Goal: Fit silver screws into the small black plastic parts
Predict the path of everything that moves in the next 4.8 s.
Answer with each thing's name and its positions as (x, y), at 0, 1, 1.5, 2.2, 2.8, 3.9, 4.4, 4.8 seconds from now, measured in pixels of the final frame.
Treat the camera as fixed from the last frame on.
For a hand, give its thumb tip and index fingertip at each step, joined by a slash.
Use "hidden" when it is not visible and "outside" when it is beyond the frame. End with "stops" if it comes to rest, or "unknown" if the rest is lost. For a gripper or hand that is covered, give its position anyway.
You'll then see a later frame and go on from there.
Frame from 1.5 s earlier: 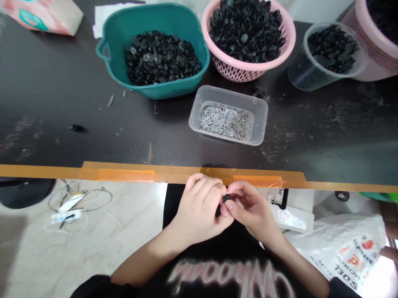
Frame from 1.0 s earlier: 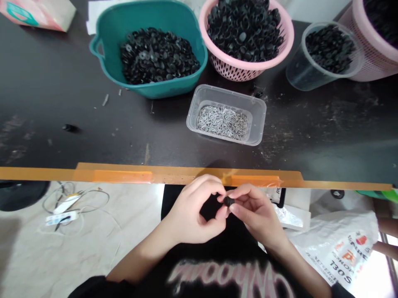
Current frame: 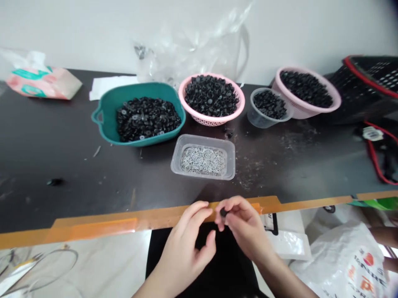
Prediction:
black plastic round part with silver screw: (223, 213) (221, 172) (203, 215) (206, 214) (242, 137) (209, 220) (215, 227) (216, 236)
left hand: (206, 228)/(213, 213) (198, 196)/(204, 176) (189, 224)/(192, 216) (193, 223)/(194, 218) (184, 214)/(194, 209) (202, 227)/(207, 223) (206, 235)/(212, 230) (209, 242)/(214, 246)
right hand: (226, 215)/(229, 210) (221, 180)/(219, 169) (204, 222)/(201, 212) (203, 223)/(201, 211) (241, 141)/(240, 137) (218, 221)/(206, 209) (215, 233)/(212, 223) (215, 241)/(212, 233)

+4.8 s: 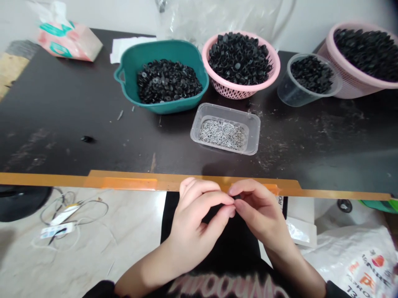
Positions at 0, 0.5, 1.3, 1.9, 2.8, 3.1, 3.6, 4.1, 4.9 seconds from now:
black plastic round part with silver screw: (235, 199) hidden hidden (234, 200) (227, 200) hidden hidden hidden (223, 178)
left hand: (227, 203)/(233, 206) (223, 204)/(232, 207) (223, 206)/(229, 214) (120, 204)/(115, 211) (224, 204)/(232, 195) (219, 205)/(225, 195) (220, 199)/(224, 193) (224, 190)/(224, 185) (222, 181)/(226, 177)
right hand: (232, 204)/(231, 195) (229, 206)/(228, 210) (228, 214)/(228, 222) (238, 198)/(225, 190) (228, 205)/(225, 196) (221, 206)/(222, 200) (223, 198)/(225, 195) (226, 188)/(226, 184) (226, 179)/(225, 176)

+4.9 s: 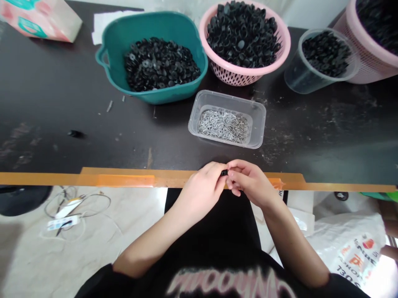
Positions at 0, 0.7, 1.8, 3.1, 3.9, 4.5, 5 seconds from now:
black plastic round part with silver screw: (225, 173) hidden (219, 187) hidden hidden hidden hidden
left hand: (223, 176)/(227, 172) (227, 179)/(227, 177) (217, 192)/(219, 188) (218, 201)/(222, 198) unknown
right hand: (228, 175)/(227, 171) (227, 175)/(231, 174) (226, 193)/(221, 192) (220, 201)/(220, 204) (209, 183)/(207, 191) stops

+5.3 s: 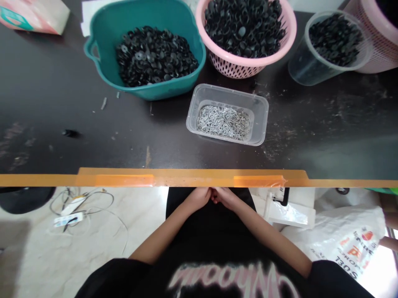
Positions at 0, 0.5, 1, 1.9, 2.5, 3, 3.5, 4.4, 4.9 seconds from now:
black plastic round part with silver screw: hidden (226, 203) (236, 211) (231, 201) (234, 198) (229, 195) (231, 193) (237, 207) (237, 209)
small black plastic clip: hidden hidden (227, 213) (222, 199) (226, 198) (223, 195) (224, 193) (228, 206) (230, 209)
left hand: (212, 188)/(216, 193) (215, 213)/(225, 205) (227, 222)/(231, 212) (222, 206)/(225, 195) (222, 206)/(229, 195) (219, 202)/(227, 193) (220, 202)/(229, 190) (223, 216)/(231, 201) (224, 216)/(235, 209)
right hand: (210, 185)/(209, 191) (224, 211)/(219, 204) (234, 223)/(231, 207) (231, 211)/(227, 198) (234, 206)/(232, 195) (232, 202)/(230, 195) (234, 200)/(230, 193) (240, 210)/(237, 208) (240, 216)/(238, 213)

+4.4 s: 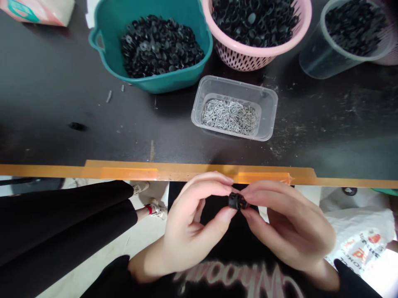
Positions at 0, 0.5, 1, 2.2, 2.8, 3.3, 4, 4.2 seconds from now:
black plastic round part with silver screw: (243, 202) (243, 204) (247, 208) (252, 209) (254, 208) (249, 207) stops
small black plastic clip: (234, 200) (235, 204) (238, 208) (241, 210) (240, 208) (239, 207) stops
left hand: (228, 210)/(238, 195) (229, 211)/(242, 203) (234, 215)/(243, 200) (232, 215)/(245, 207) (231, 214)/(245, 205) (230, 213)/(243, 204) (227, 213)/(239, 202) (227, 213)/(239, 206)
right hand: (246, 205)/(243, 202) (246, 212)/(245, 208) (246, 213)/(248, 208) (251, 214)/(254, 213) (251, 215)/(259, 210) (246, 216)/(251, 208) (242, 215)/(244, 204) (244, 213)/(242, 205)

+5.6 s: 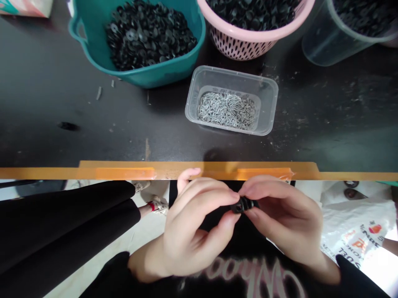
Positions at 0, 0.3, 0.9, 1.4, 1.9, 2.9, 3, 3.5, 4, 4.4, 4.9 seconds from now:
black plastic round part with silver screw: (248, 204) (256, 198) (254, 198) (246, 201) (249, 203) (249, 201) (248, 201) (244, 196) (243, 196) (241, 194) (238, 194)
small black plastic clip: (237, 206) (231, 209) (228, 211) (236, 207) (240, 205) (240, 203) (240, 202) (238, 196) (235, 195) (233, 194) (230, 192)
left hand: (227, 209)/(239, 203) (221, 213)/(236, 206) (223, 216)/(233, 206) (226, 210)/(234, 206) (226, 206)/(240, 203) (226, 204)/(238, 202) (226, 205)/(237, 202) (232, 209)/(242, 198) (231, 204)/(238, 188) (231, 202)/(237, 186) (224, 201)/(232, 185)
right hand: (245, 212)/(247, 198) (254, 209)/(255, 192) (256, 205)/(253, 191) (247, 210)/(248, 198) (249, 211)/(249, 202) (248, 210)/(250, 201) (247, 210)/(249, 203) (244, 208)/(244, 195) (243, 204)/(243, 194) (240, 204)/(241, 192) (238, 203)/(239, 189)

